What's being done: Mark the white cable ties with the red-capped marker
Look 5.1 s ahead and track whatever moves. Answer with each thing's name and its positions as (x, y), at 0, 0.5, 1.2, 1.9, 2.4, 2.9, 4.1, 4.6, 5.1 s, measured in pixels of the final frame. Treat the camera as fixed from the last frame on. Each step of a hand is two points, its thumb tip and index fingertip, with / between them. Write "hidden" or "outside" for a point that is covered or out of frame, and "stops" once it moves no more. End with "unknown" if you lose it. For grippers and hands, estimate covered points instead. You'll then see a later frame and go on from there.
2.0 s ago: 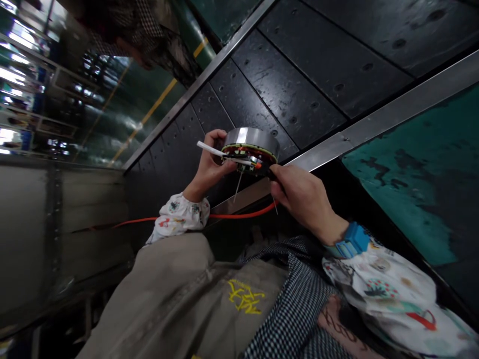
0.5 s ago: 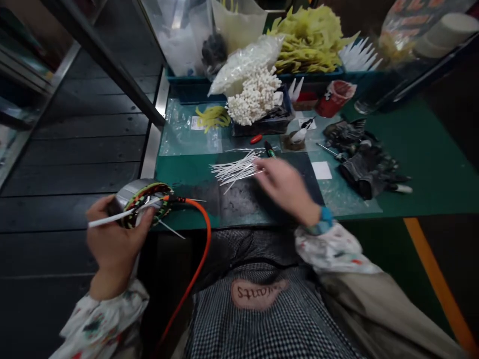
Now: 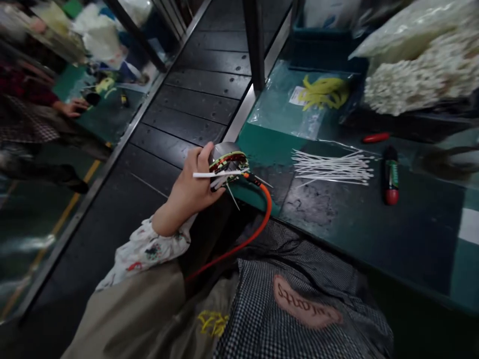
round motor stator with orange cable: (228, 165) (223, 166) (217, 166) (216, 166) (217, 167) (213, 166) (223, 159) (223, 161) (220, 163)
black-handled screwdriver: (403, 226) (295, 226) (247, 198) (243, 195) (238, 191) (241, 195) hidden hidden hidden
small white squeeze bottle with dark nozzle: hidden hidden hidden hidden hidden hidden outside (261, 201) (229, 191)
left hand: (224, 185)/(216, 144) (219, 185)/(207, 150) (222, 188)/(200, 156) (221, 187)/(196, 154) (223, 189)/(195, 156) (220, 186)/(197, 155) (220, 172)/(209, 140) (219, 171)/(210, 141) (216, 177)/(207, 146)

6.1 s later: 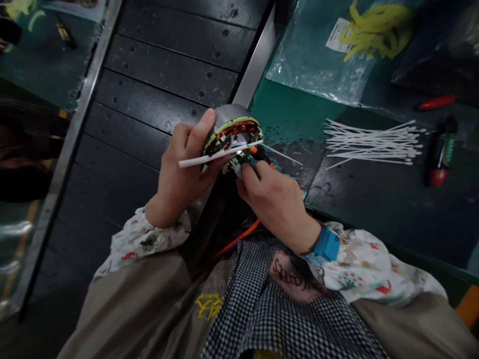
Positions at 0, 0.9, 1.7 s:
round motor stator with orange cable: (233, 137) (236, 135) (262, 127)
small white squeeze bottle with dark nozzle: (240, 172) (273, 190) outside
left hand: (233, 161)/(213, 113) (234, 155)/(219, 110) (280, 129)/(280, 88)
right hand: (246, 178)/(246, 178) (266, 193)/(267, 182) outside

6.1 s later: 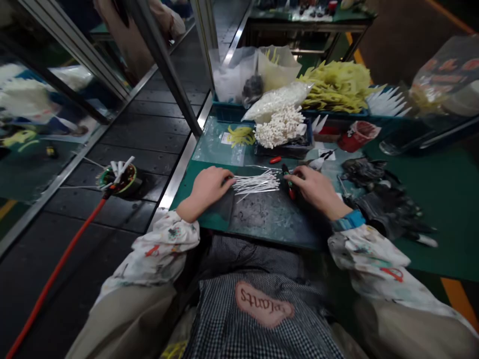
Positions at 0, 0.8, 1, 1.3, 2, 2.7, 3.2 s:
black marker with red end: (288, 182) (288, 184) (290, 187) (294, 189) (296, 185) (255, 149) (313, 183)
small bunch of white cable ties: hidden hidden hidden hidden (250, 131) (228, 125) (238, 143)
left hand: (234, 181)/(231, 180) (256, 140)/(260, 131) (255, 137)/(255, 133) (252, 130)/(251, 130) (258, 129)/(258, 132) (234, 116)/(239, 122) (247, 140)/(250, 143)
right hand: (297, 181)/(285, 177) (277, 179)/(279, 173) (281, 181)/(282, 175) (284, 182)/(285, 177) (285, 180)/(286, 171) (255, 158)/(246, 147) (298, 174)/(301, 164)

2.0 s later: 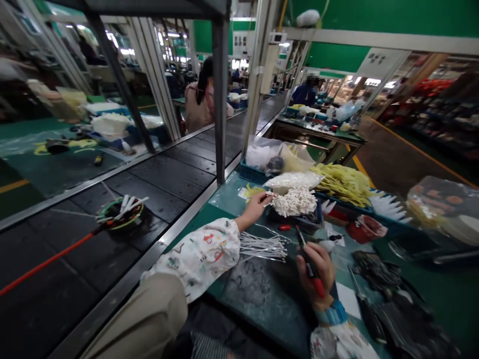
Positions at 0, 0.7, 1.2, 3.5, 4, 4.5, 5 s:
black marker with red end: (310, 264) (270, 211) (330, 270) (317, 277) (308, 275) (315, 277) (320, 260)
small bunch of white cable ties: (269, 195) (253, 185) (261, 205) (274, 235) stops
left hand: (277, 196)/(276, 198) (261, 181)/(263, 185) (271, 206)/(270, 208) (278, 238)/(271, 248) stops
right hand: (297, 254)/(302, 247) (269, 219)/(262, 207) (313, 253)/(318, 245) (297, 263)/(303, 251) (293, 260)/(293, 257) (295, 262)/(298, 254) (306, 252)/(310, 241)

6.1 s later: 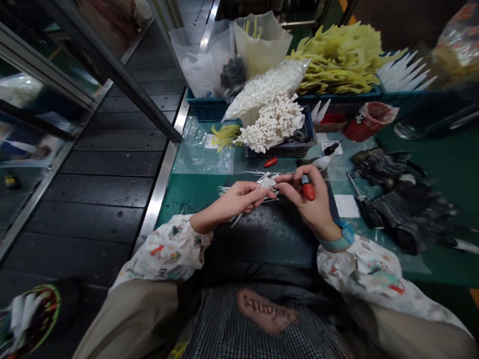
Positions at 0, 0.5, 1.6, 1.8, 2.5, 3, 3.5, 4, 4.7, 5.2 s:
black marker with red end: (306, 183) (312, 183) (308, 185) (305, 186) (304, 200) (302, 213) (316, 194) (302, 190) (296, 194) (302, 188)
small bunch of white cable ties: (260, 186) (262, 189) (260, 189) (259, 188) (254, 185) (256, 186) (256, 184) (257, 188) (247, 169) (262, 190)
left hand: (274, 190)/(274, 201) (274, 194)/(266, 210) (274, 194)/(265, 209) (271, 190)/(265, 206) (266, 187)/(256, 204) (267, 189)/(256, 205) (267, 189)/(256, 205) (270, 192)/(262, 206) (254, 174)/(257, 186) (270, 192)/(273, 204)

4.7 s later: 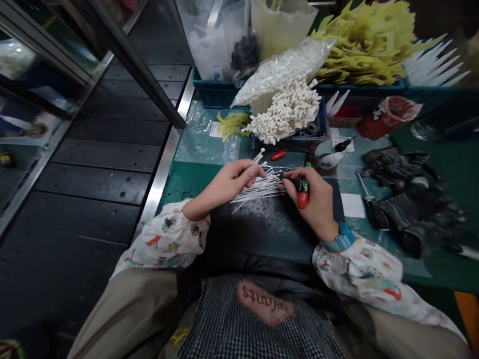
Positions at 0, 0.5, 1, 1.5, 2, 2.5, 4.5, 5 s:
black marker with red end: (304, 189) (312, 184) (311, 182) (313, 183) (318, 183) (330, 200) (330, 212) (325, 209)
small bunch of white cable ties: (255, 161) (268, 184) (270, 187) (272, 190) (274, 192) (273, 199) (262, 177) (263, 172)
left hand: (262, 166)/(263, 180) (278, 186)/(279, 198) (276, 191)/(277, 203) (278, 193)/(266, 209) (278, 196)/(282, 207) (280, 200)/(284, 215) (264, 179)/(261, 184) (258, 166)/(258, 167)
right hand: (284, 182)/(291, 180) (281, 184)/(299, 178) (280, 185)/(299, 178) (282, 186)/(303, 179) (286, 184)/(307, 179) (287, 198)/(312, 201) (301, 201)/(306, 189) (302, 199)/(306, 190)

